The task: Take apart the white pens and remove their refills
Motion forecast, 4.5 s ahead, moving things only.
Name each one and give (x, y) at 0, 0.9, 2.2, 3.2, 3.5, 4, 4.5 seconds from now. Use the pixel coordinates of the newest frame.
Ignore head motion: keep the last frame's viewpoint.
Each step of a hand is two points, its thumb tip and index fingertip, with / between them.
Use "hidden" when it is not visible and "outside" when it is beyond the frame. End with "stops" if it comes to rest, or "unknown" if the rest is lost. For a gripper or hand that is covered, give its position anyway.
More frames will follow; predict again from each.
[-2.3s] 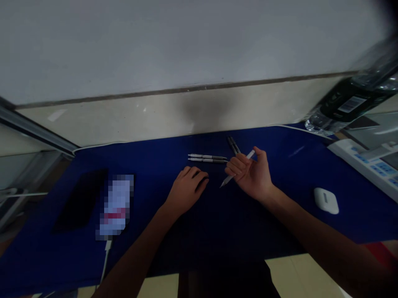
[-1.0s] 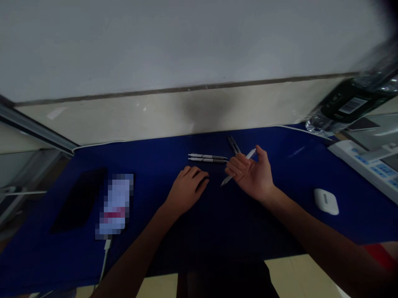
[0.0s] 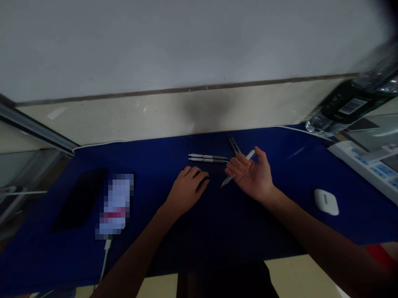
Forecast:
white pen: (238, 168) hidden (218, 173) (247, 137) (248, 145) (246, 147) (244, 151)
left hand: (207, 180)/(210, 177) (213, 184)/(214, 186) (208, 178)/(207, 175) (203, 175)/(205, 173) (204, 177)/(205, 176) stops
right hand: (255, 145)/(252, 166) (243, 145)/(239, 159) (224, 174)/(218, 170) (251, 143)/(250, 143) (250, 148)/(249, 149) (248, 149)/(247, 150) (245, 151)/(246, 152)

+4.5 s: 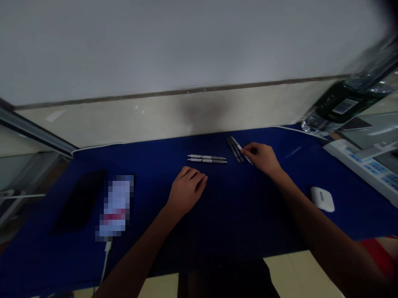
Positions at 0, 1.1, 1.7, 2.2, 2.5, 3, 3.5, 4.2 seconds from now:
white pen (barrel): (203, 161) (203, 161) (203, 161) (201, 163) (202, 165) (206, 171) (209, 170) (210, 173)
left hand: (206, 178)/(207, 178) (206, 178)/(208, 179) (206, 179)/(207, 179) (206, 178)/(207, 178) (205, 177)/(206, 177) (201, 175)/(201, 167) (202, 174)/(203, 171) (201, 174)/(204, 178)
right hand: (244, 151)/(244, 152) (243, 150)/(243, 152) (245, 147)/(244, 149) (223, 168)/(217, 164) (223, 166)/(219, 164) (224, 170)/(220, 170) (221, 169)/(217, 169) (221, 173)/(217, 169)

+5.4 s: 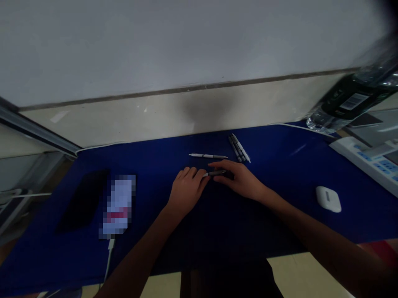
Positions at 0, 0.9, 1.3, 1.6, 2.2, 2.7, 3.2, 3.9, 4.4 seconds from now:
white pen (barrel): (206, 175) (205, 175) (197, 175) (195, 174) (195, 173) (198, 176) (195, 172) stops
gray pen grip section: (218, 172) (216, 173) (221, 166) (239, 151) (230, 156) (231, 152) stops
left hand: (208, 178)/(204, 175) (208, 178)/(205, 175) (202, 174)/(199, 180) (200, 172)/(197, 182) (200, 172)/(197, 181) (205, 174)/(199, 181) (203, 172)/(198, 175) (199, 171)/(197, 176) (198, 172)/(197, 176)
right hand: (216, 178)/(208, 166) (219, 172)/(210, 160) (223, 166)/(216, 157) (240, 148)/(236, 146) (233, 154)/(230, 153) (221, 165)/(224, 179) (221, 164)/(219, 170) (224, 164)/(223, 167) (223, 165)/(223, 166)

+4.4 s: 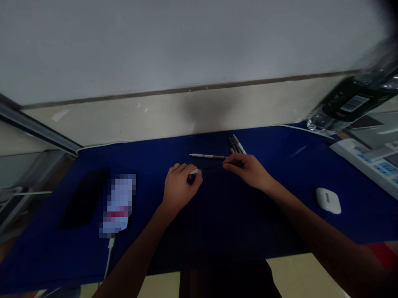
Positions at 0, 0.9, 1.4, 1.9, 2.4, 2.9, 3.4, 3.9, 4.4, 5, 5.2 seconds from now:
right hand: (224, 165)/(223, 166) (226, 163)/(225, 172) (224, 165)/(225, 170) (224, 163)/(229, 173) (223, 166)/(225, 169) (228, 157)/(227, 172) (226, 162)/(225, 175) (225, 166)/(223, 168) (225, 165)/(223, 166) (225, 164)/(225, 167) (226, 163)/(226, 170)

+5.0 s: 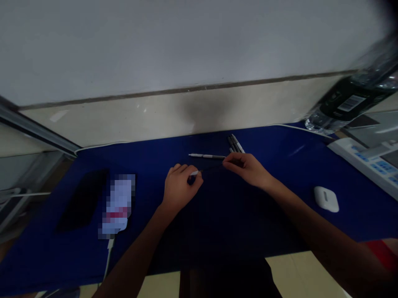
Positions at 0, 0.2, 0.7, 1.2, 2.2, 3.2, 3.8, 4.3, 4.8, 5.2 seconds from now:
white pen (barrel): (194, 173) (194, 173) (199, 175) (201, 176) (200, 175) (201, 176) (201, 175) (199, 174) (200, 173) (197, 171)
gray pen grip section: (231, 151) (231, 151) (231, 151) (231, 151) (231, 154) (227, 155) (222, 151) (223, 158) (219, 165) (221, 166)
left hand: (199, 173)/(198, 177) (199, 173)/(198, 177) (203, 175)/(202, 177) (209, 177)/(206, 177) (207, 175)/(204, 176) (209, 176)/(205, 177) (208, 175)/(204, 177) (205, 173)/(202, 176) (206, 173)/(203, 176) (202, 171)/(200, 173)
right hand: (224, 164)/(224, 167) (225, 163)/(225, 169) (217, 172)/(220, 178) (219, 169)/(218, 173) (230, 159)/(232, 154) (231, 157)/(233, 158) (229, 155)/(230, 153) (232, 151)/(234, 156) (229, 155)/(234, 162) (230, 155)/(233, 163)

